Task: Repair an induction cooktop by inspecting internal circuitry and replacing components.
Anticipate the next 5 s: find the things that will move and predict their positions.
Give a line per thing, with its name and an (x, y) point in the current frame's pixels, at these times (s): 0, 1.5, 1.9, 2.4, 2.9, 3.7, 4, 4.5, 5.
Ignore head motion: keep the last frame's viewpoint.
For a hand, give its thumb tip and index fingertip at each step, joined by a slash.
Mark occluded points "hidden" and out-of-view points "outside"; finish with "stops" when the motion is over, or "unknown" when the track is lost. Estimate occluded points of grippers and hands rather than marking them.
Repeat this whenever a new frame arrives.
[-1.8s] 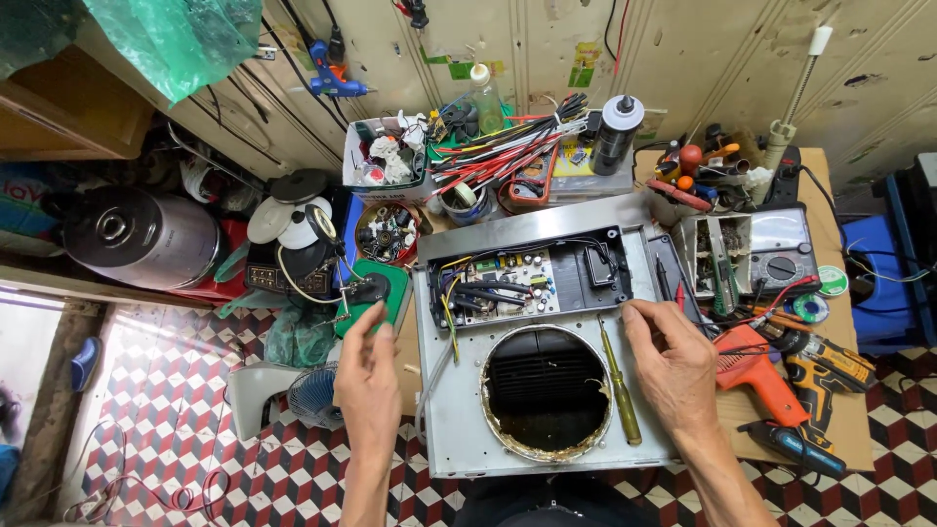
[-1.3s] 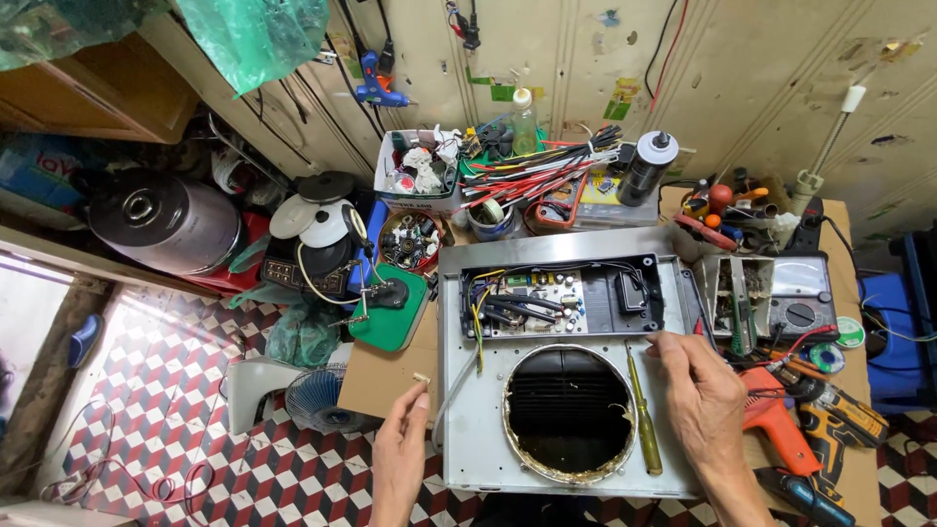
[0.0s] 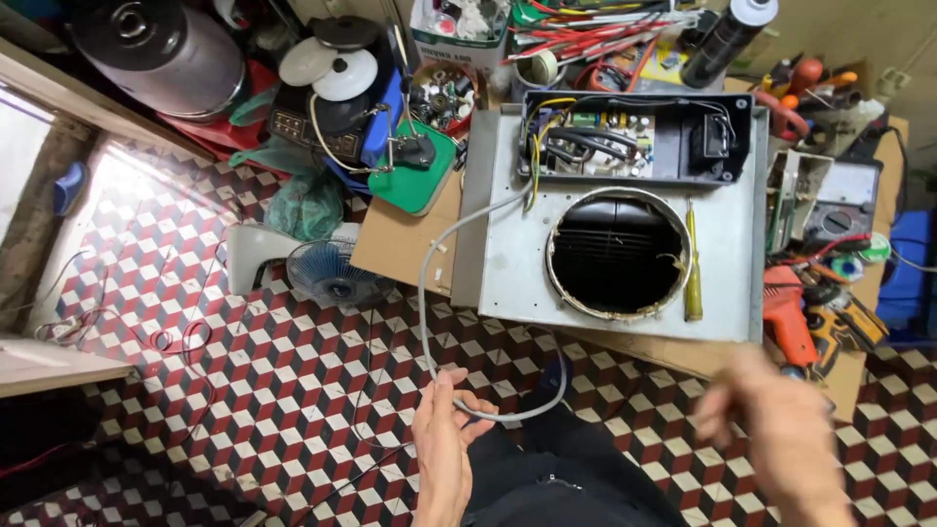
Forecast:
grey power cord with plug: (433, 366) (504, 503) outside (562, 479) (563, 391) (462, 450) (525, 484) (682, 487) (817, 359)
right hand: (746, 353)/(713, 407) (662, 497)/(636, 473) outside/(653, 488) outside/(690, 481) (537, 459)/(531, 435) (518, 515)/(525, 430) (562, 518)/(568, 454) (721, 486)/(703, 447) (914, 306)/(889, 292)

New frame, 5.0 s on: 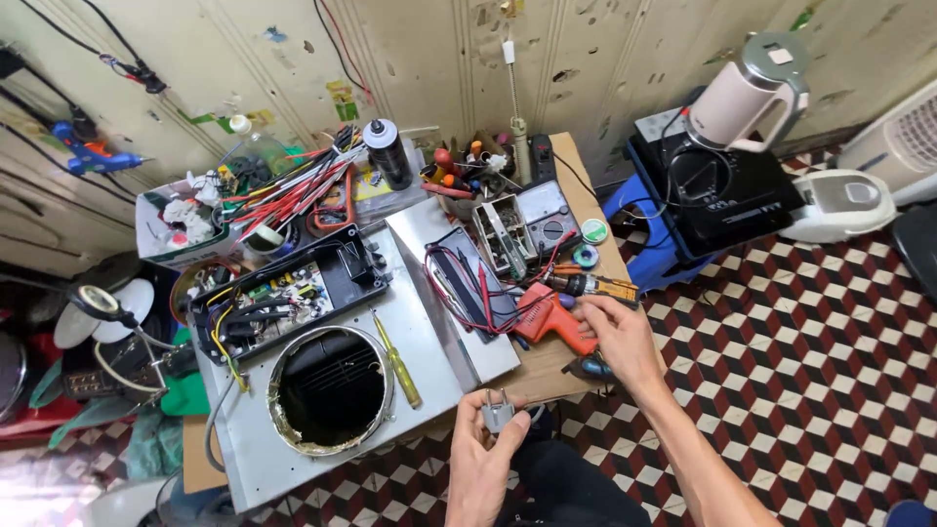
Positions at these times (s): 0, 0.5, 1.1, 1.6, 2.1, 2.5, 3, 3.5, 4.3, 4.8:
grey power cord with plug: (498, 416) (517, 391) (509, 339) (530, 346) (528, 350) (518, 350) (515, 353) stops
red and black multimeter probes: (476, 283) (469, 262) (548, 282) (574, 345) (568, 355) (567, 353) (569, 368) (543, 358) stops
left hand: (521, 417)/(503, 398) (545, 391)/(517, 372) (525, 343)/(505, 316) (544, 351)/(525, 325) (541, 357)/(527, 330) (529, 354)/(519, 330) (526, 356)/(517, 332) (516, 359)/(515, 339) stops
right hand: (586, 308)/(575, 301) (476, 279)/(489, 262) (559, 299)/(544, 290) (586, 358)/(575, 349) (576, 368)/(566, 362) (573, 355)/(557, 347) (555, 343)/(533, 341) (547, 349)/(527, 346) stops

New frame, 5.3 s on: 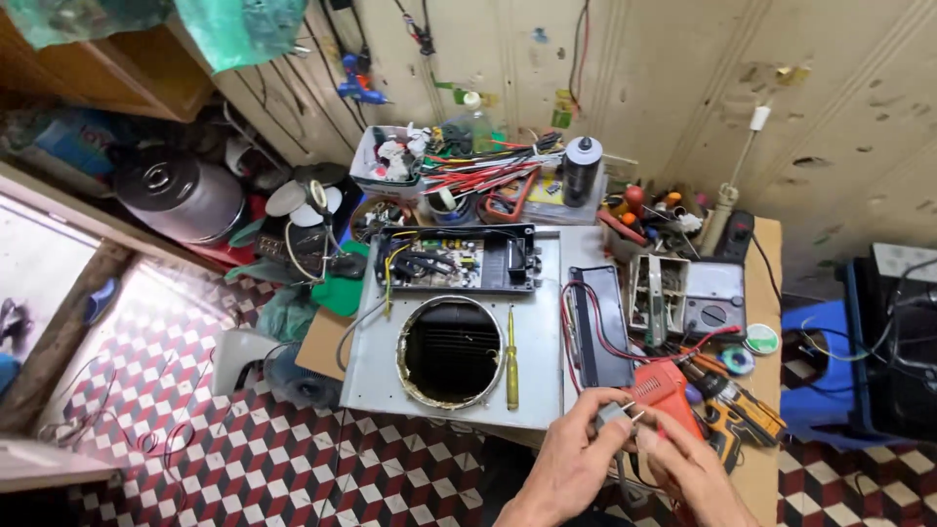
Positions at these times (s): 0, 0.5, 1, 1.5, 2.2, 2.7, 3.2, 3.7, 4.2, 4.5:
grey power cord with plug: (613, 420) (470, 430) (297, 410) (313, 292) (325, 297) (380, 249) (335, 286) (405, 271) stops
red and black multimeter probes: (651, 426) (597, 398) (552, 340) (548, 277) (566, 287) stops
left hand: (619, 420)/(623, 400) (481, 427)/(482, 405) (314, 397)/(303, 391) (329, 270)/(325, 277) (396, 242)/(391, 230) (397, 240)/(394, 229) (427, 262)/(425, 240) (430, 269)/(424, 253) (432, 278)/(422, 263) (431, 278)/(421, 264)
right hand: (657, 436)/(636, 423) (593, 410)/(580, 402) (531, 354)/(528, 342) (528, 284)/(528, 278) (543, 283)/(546, 295) (542, 291)/(545, 296) (537, 292)/(540, 293) (539, 291)/(543, 296) stops

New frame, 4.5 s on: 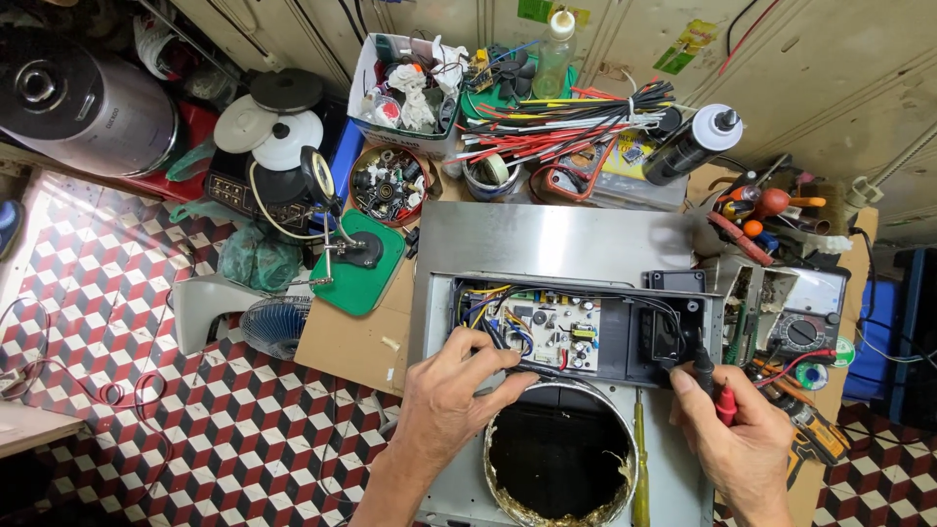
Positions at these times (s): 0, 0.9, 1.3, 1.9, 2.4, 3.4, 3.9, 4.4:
grey power cord with plug: (489, 384) (487, 384) (472, 388) (461, 393) (474, 393) (505, 374) (507, 378) (510, 366)
red and black multimeter probes: (714, 389) (550, 310) (523, 306) (572, 305) (528, 351) (686, 399) (692, 401) (695, 399)
left hand: (531, 385)/(511, 359) (525, 387)/(505, 358) (510, 394)/(495, 358) (499, 384)/(492, 350) (507, 386)/(499, 357) (533, 365)/(513, 347) (543, 374)/(510, 338) (548, 365)/(510, 326)
right hand: (680, 379)/(680, 382) (534, 322)/(537, 308) (505, 317)/(513, 310) (531, 310)/(532, 299) (536, 364)/(520, 315) (682, 393)/(689, 378) stops

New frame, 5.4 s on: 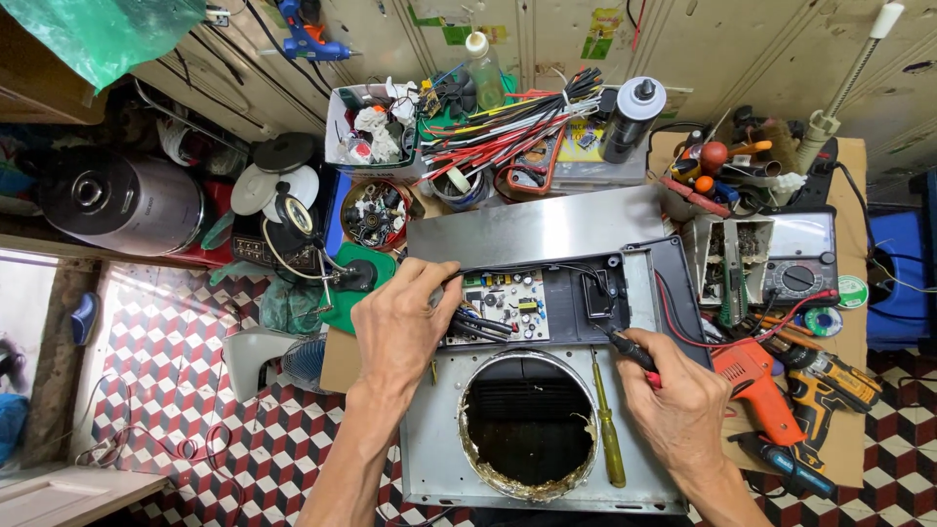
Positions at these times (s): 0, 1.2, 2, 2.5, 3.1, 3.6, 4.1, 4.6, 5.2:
grey power cord with plug: (436, 297) (416, 380) (414, 382) (415, 321) (412, 313) (437, 458) outside outside outside
red and black multimeter probes: (638, 359) (641, 359) (639, 357) (639, 356) (643, 356) (728, 298) (674, 296) stops
left hand: (458, 280)/(453, 268) (455, 283)/(456, 271) (428, 304)/(423, 288) (433, 302)/(426, 299) (438, 302)/(423, 294) unknown
right hand: (630, 353)/(632, 336) (634, 354)/(636, 339) (631, 352)/(633, 337) (633, 351)/(635, 336) (631, 350)/(635, 335) (705, 299)/(704, 296) (692, 340)/(689, 321) outside/(620, 525) outside

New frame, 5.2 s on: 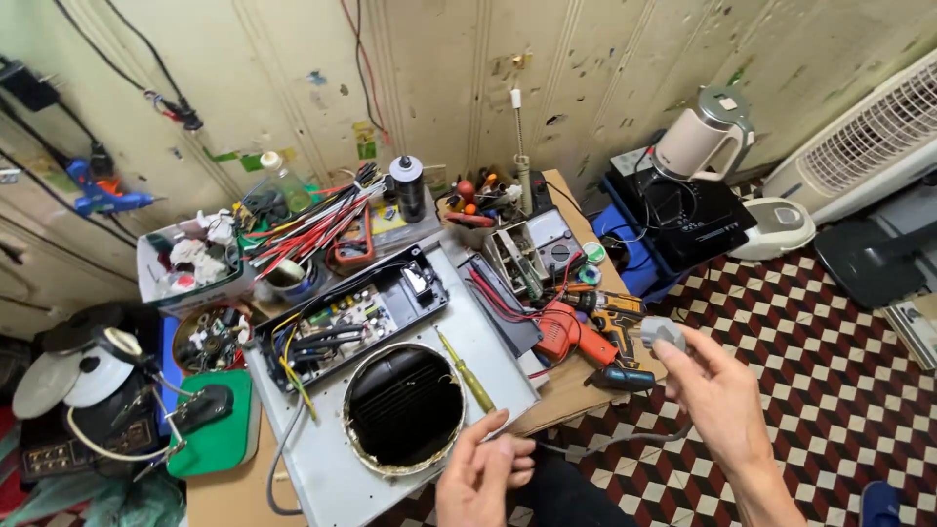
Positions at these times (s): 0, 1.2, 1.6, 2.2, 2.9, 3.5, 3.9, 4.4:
grey power cord with plug: (660, 335) (516, 273) (534, 280) (542, 322) (531, 389) (540, 374) (537, 369) (555, 343)
red and black multimeter probes: (490, 288) (490, 288) (490, 288) (490, 288) (495, 289) (695, 208) (668, 323) hidden
right hand: (661, 350)/(657, 330) (513, 284)/(512, 265) (542, 297)/(541, 278) (581, 349)/(568, 355) (509, 303)/(518, 297) (707, 228)/(690, 224) (702, 339)/(661, 342) unknown

